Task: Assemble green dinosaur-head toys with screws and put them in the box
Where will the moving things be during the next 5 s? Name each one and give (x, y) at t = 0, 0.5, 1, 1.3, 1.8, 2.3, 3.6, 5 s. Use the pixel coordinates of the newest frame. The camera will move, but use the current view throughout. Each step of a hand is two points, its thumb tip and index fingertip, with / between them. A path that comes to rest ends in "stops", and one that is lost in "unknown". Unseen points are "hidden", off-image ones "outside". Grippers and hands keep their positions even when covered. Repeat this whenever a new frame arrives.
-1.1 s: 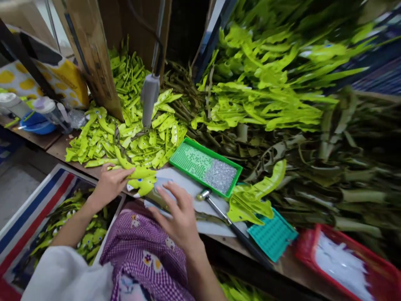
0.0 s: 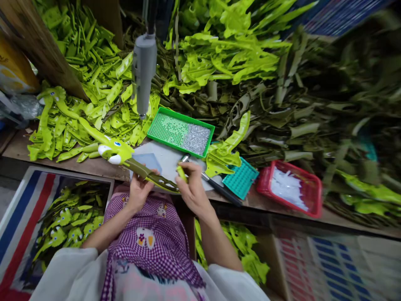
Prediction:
green dinosaur-head toy: (120, 153) (120, 152) (125, 147) (127, 140) (132, 131) (124, 139) (121, 158) (122, 157)
green handle cover piece: (182, 174) (152, 175) (162, 172) (165, 166) (180, 168) (167, 167) (163, 177) (154, 178)
gray electric screwdriver: (145, 74) (145, 74) (145, 74) (145, 74) (145, 74) (145, 74) (185, 93) (180, 155)
left hand: (153, 182)/(144, 165) (153, 178)/(145, 165) (155, 178)/(155, 169) (159, 164)/(168, 159) (173, 167)/(181, 160) (176, 191)/(184, 189) (159, 173)/(146, 167) (160, 175)/(148, 169)
right hand: (175, 174)/(177, 161) (158, 181)/(151, 172) (161, 176)/(159, 162) (163, 172)/(160, 160) (188, 183)/(188, 177) (188, 185)/(188, 178) (175, 89)/(171, 97) (169, 169)/(154, 156)

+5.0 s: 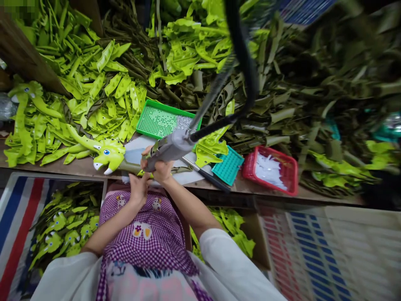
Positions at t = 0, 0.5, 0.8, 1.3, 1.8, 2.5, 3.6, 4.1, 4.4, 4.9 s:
green dinosaur-head toy: (111, 156) (111, 154) (110, 152) (111, 154) (111, 154) (112, 153) (105, 217) stops
green handle cover piece: (145, 174) (151, 172) (155, 170) (156, 172) (155, 172) (154, 173) (160, 209) (139, 179) (134, 176) (135, 176)
gray electric screwdriver: (169, 149) (153, 160) (183, 74) (180, 81) (240, 99) (224, 154) (106, 58) stops
small black-handled hammer: (206, 174) (206, 174) (206, 174) (206, 174) (206, 174) (206, 174) (206, 174) (200, 169) (198, 160) (155, 167)
right hand: (159, 164)/(143, 152) (133, 172)/(140, 165) (178, 89)/(166, 97) (171, 88)/(162, 94) (225, 125)/(195, 122) (198, 172)/(179, 162) (159, 190)/(170, 194) (187, 164)/(190, 160) (180, 157)/(180, 155) (157, 172)/(155, 171)

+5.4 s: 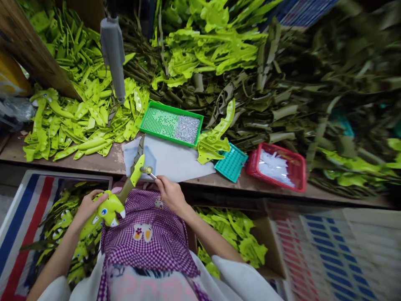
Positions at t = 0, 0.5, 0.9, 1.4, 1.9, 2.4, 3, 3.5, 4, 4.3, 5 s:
green dinosaur-head toy: (110, 209) (105, 209) (133, 195) (128, 194) (123, 192) (121, 188) (153, 196) (164, 194) (173, 192) (163, 184) (153, 155)
green handle cover piece: (138, 170) (127, 162) (142, 150) (146, 150) (150, 150) (165, 155) hidden hidden hidden hidden (203, 171)
small black-handled hammer: (154, 177) (166, 159) (152, 186) (144, 182) (182, 176) (177, 166) (180, 167) stops
left hand: (107, 195)/(105, 193) (108, 189)/(113, 194) (125, 183)/(125, 185) unknown
right hand: (158, 181)/(155, 181) (170, 164)/(161, 162) (152, 189)/(150, 186) (146, 183)/(148, 185) (180, 181)/(179, 180) (168, 183)/(165, 177) (173, 205)/(181, 196) (183, 201)/(192, 192) (190, 198)/(200, 191) (184, 192)/(192, 184) (276, 149)/(272, 149)

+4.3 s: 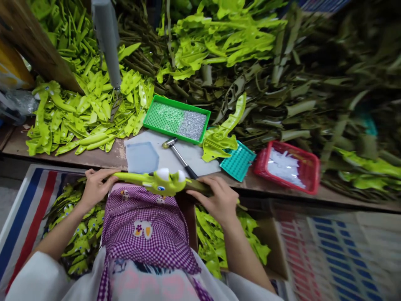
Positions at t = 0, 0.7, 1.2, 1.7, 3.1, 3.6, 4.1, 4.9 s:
green dinosaur-head toy: (165, 182) (163, 151) (166, 150) (164, 152) (156, 157) stops
small white plastic horn: hidden hidden hidden (298, 153) (160, 142) (156, 140) hidden hidden
left hand: (114, 177)/(117, 173) (153, 154)/(147, 148) (154, 152)/(149, 148) (154, 153)/(150, 149) (153, 158)/(151, 153) stops
right hand: (187, 191)/(195, 182) (288, 148)/(283, 148) (297, 154)/(293, 153) (294, 153)/(298, 161) (162, 137)/(159, 140) (161, 141)/(152, 123) (157, 147)/(147, 130) (152, 145)/(152, 146)

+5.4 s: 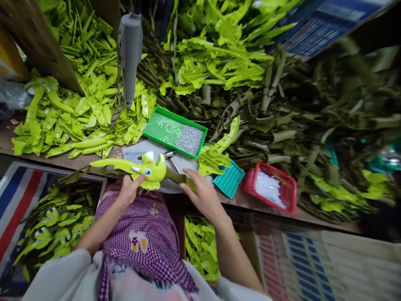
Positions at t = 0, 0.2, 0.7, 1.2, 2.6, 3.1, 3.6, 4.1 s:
green dinosaur-head toy: (152, 171) (139, 182) (101, 173) (101, 190) hidden outside hidden hidden
green handle cover piece: (192, 184) (187, 198) (158, 183) hidden hidden hidden hidden hidden
small white plastic horn: (161, 158) (153, 174) (118, 151) hidden hidden hidden hidden hidden
left hand: (145, 175)/(144, 169) (126, 191)/(119, 173) (96, 177)/(87, 163) (103, 196)/(95, 183) unknown
right hand: (181, 182)/(183, 167) (174, 199)/(176, 186) (146, 186)/(152, 174) (111, 177)/(111, 170) (102, 219)/(106, 212) (103, 219)/(103, 215) (129, 201)/(125, 200) (140, 198)/(136, 197)

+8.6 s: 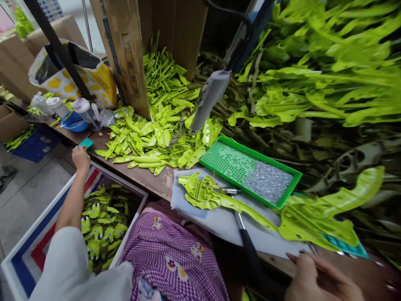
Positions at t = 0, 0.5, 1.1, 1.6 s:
teal perforated tray: (85, 145) (91, 135) hidden hidden
left hand: (85, 150)/(87, 149) (98, 140)/(96, 135) (171, 172)/(174, 166) (174, 186)/(172, 181)
right hand: (295, 252)/(302, 248) (333, 245)/(344, 252) outside (387, 294)/(376, 287)

